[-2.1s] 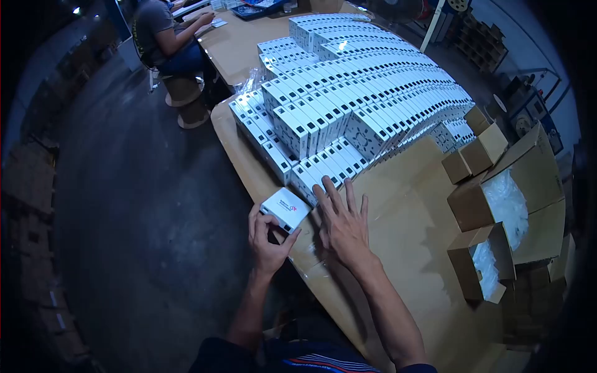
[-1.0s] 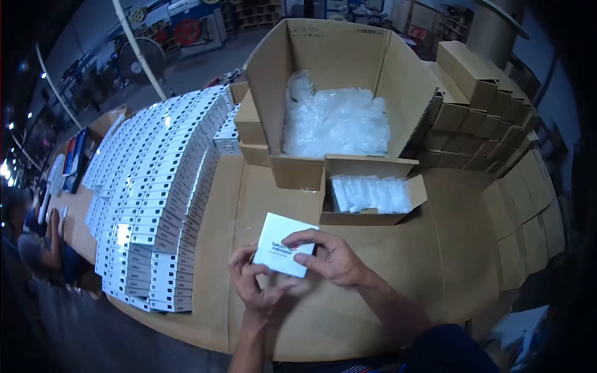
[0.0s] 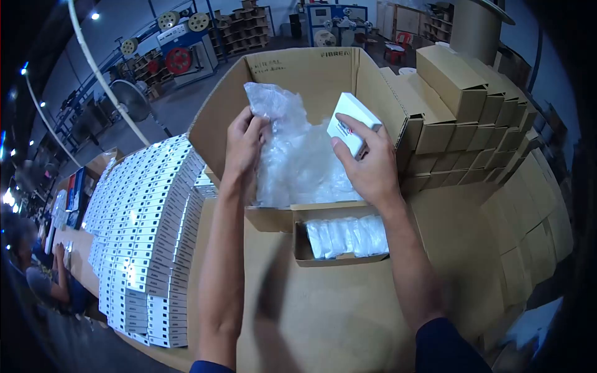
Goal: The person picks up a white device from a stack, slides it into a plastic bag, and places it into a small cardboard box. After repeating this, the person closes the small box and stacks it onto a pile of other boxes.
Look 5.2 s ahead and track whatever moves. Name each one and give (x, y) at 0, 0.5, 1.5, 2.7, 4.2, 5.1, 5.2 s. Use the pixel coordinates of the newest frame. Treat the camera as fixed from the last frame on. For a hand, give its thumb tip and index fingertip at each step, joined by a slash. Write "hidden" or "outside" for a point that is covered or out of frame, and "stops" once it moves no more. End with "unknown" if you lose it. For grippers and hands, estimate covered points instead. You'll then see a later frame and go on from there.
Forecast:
white square device: (354, 124) (318, 273) (311, 318) (318, 324) (332, 320) (285, 340) (292, 341)
clear plastic bag: (277, 114) (268, 292) (296, 317) (298, 350) (294, 332) (297, 343) (290, 345)
left hand: (264, 117)/(272, 114) (247, 312)/(247, 296) (264, 328)/(264, 321) (283, 348)/(273, 348) (268, 343)/(257, 317) (306, 354)/(293, 336) (303, 352)/(290, 335)
right hand: (336, 143)/(341, 119) (302, 298)/(308, 293) (312, 334)/(309, 331) (309, 343)/(311, 339) (321, 341)/(325, 340) (302, 342)/(317, 328) (306, 340)/(321, 325)

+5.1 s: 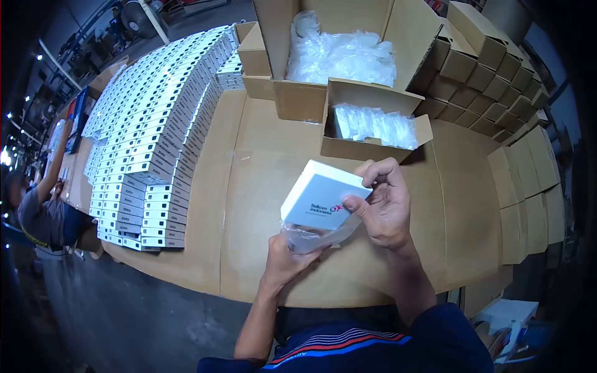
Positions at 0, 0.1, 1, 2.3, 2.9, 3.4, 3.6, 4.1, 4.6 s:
white square device: (325, 198) (330, 202) (320, 206) (319, 216) (315, 225) (315, 232) (321, 227) (319, 231) (345, 165)
clear plastic bag: (315, 235) (307, 237) (323, 238) (315, 210) (308, 220) (306, 227) (314, 223) (314, 231) (343, 162)
left hand: (325, 248)/(313, 224) (322, 245)/(309, 222) (327, 244)/(314, 218) (289, 217)/(288, 197) (294, 214)/(304, 215) (289, 213)/(308, 213) (292, 219)/(288, 194) (314, 237)/(311, 226) (312, 197)/(312, 179)
right hand: (345, 202)/(364, 181) (348, 200)/(366, 182) (327, 193)/(334, 181) (347, 202)/(347, 197) (329, 216)/(329, 211) (328, 243)/(325, 223) (332, 238)/(333, 221) (336, 238)/(331, 225) (371, 179)/(374, 165)

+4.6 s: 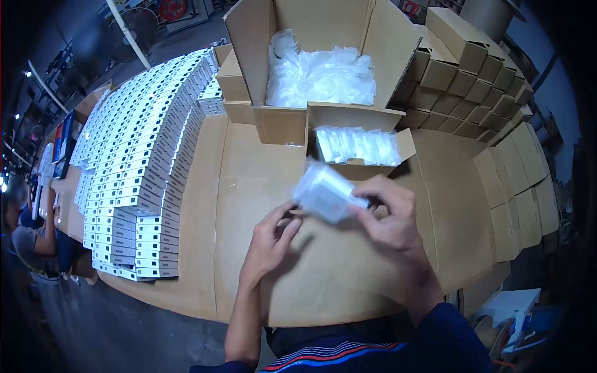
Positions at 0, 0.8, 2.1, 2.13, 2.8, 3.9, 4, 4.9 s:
white square device: (327, 193) (312, 142) hidden hidden hidden (313, 144) stops
clear plastic bag: (325, 191) (312, 139) hidden hidden hidden hidden hidden hidden
white square device: (157, 272) (157, 272) (152, 276) (152, 277) (184, 291) (365, 37) (367, 37) (335, 24)
clear plastic bag: hidden hidden hidden hidden hidden (291, 43) (293, 42) (311, 27)
left hand: (298, 224)/(297, 206) (300, 185)/(300, 156) (170, 291)/(152, 279) (170, 292)/(153, 280) (198, 308)/(185, 304) (284, 39)/(280, 41) (284, 37)/(282, 38) (297, 2)/(291, 5)
right hand: (353, 205)/(356, 192) (307, 152)/(314, 152) (185, 282)/(155, 266) (183, 280)/(155, 265) (198, 290)/(179, 255) (372, 43)/(366, 34) (375, 42)/(369, 33) (329, 31)/(332, 32)

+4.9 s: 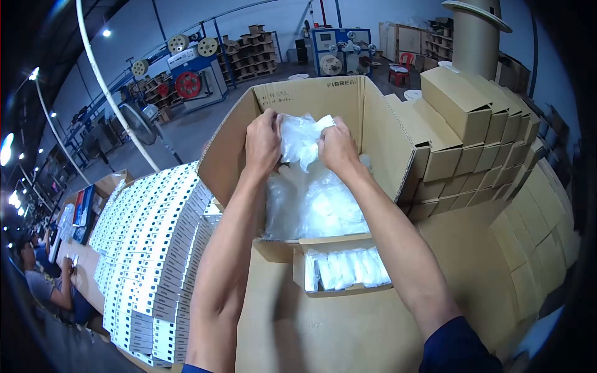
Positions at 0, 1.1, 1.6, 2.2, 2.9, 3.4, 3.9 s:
white square device: (326, 129) (326, 292) (320, 351) (321, 362) (323, 359) (331, 358) (326, 361)
clear plastic bag: (299, 141) (291, 295) (291, 367) outside outside (302, 360) (293, 365)
left hand: (279, 116)/(274, 118) (254, 284)/(265, 296) (275, 367)/(253, 344) outside outside/(273, 370) (247, 357)/(244, 348) outside/(289, 362)
right hand: (319, 142)/(323, 141) (316, 314)/(326, 305) (315, 370)/(317, 364) outside outside/(325, 370) (328, 371)/(333, 369) outside

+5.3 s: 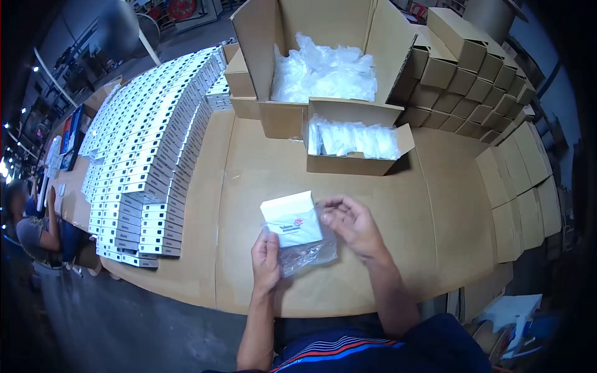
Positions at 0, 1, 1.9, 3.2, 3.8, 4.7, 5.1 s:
white square device: (315, 137) (315, 137) (315, 137) (315, 137) (315, 137) (314, 143) (304, 178)
white square device: (292, 219) (309, 236) (308, 238) (324, 127) (321, 131) (324, 144) (316, 178)
clear plastic bag: (303, 244) (308, 233) (304, 234) (323, 122) (324, 126) (326, 141) (317, 175)
small cardboard box: (355, 141) (355, 141) (355, 141) (357, 136) (352, 136) (357, 142) (348, 175)
left hand: (271, 232)/(284, 223) (296, 230)/(303, 226) (281, 226)/(286, 212) (335, 168)/(306, 125) (330, 166)/(308, 130) (337, 165)/(312, 125) (329, 200)/(315, 159)
right hand: (323, 216)/(322, 204) (325, 218)/(327, 215) (314, 247)/(310, 229) (329, 139)/(335, 117) (317, 142)/(322, 127) (388, 170)/(403, 151) (365, 203)/(388, 166)

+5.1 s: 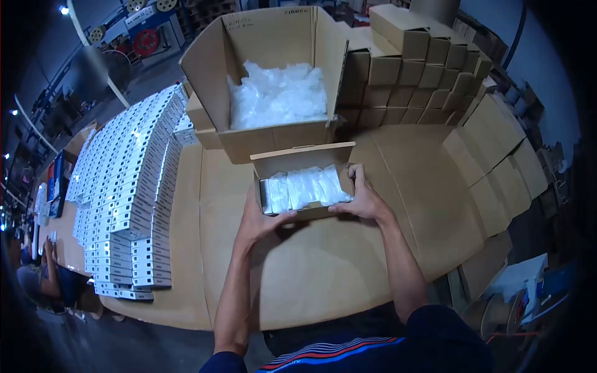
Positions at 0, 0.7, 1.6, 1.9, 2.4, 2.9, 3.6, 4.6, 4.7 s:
small cardboard box: (305, 186) (309, 198) (312, 201) (312, 203) (312, 202) (306, 202) (311, 197) (336, 196) (346, 202)
left hand: (294, 213)/(275, 177) (306, 216)/(259, 183) (286, 225)/(278, 215) (307, 244)/(303, 226) (303, 236)/(309, 228) (294, 232)/(301, 218) (304, 230)/(302, 232) (302, 225)/(287, 195) (298, 224)/(277, 188)
right hand: (331, 209)/(347, 170) (324, 231)/(343, 190) (320, 236)/(323, 229) (323, 235)/(325, 230) (356, 218)/(358, 213) (322, 231)/(318, 211) (322, 225)/(327, 227) (328, 225)/(346, 196) (332, 231)/(351, 195)

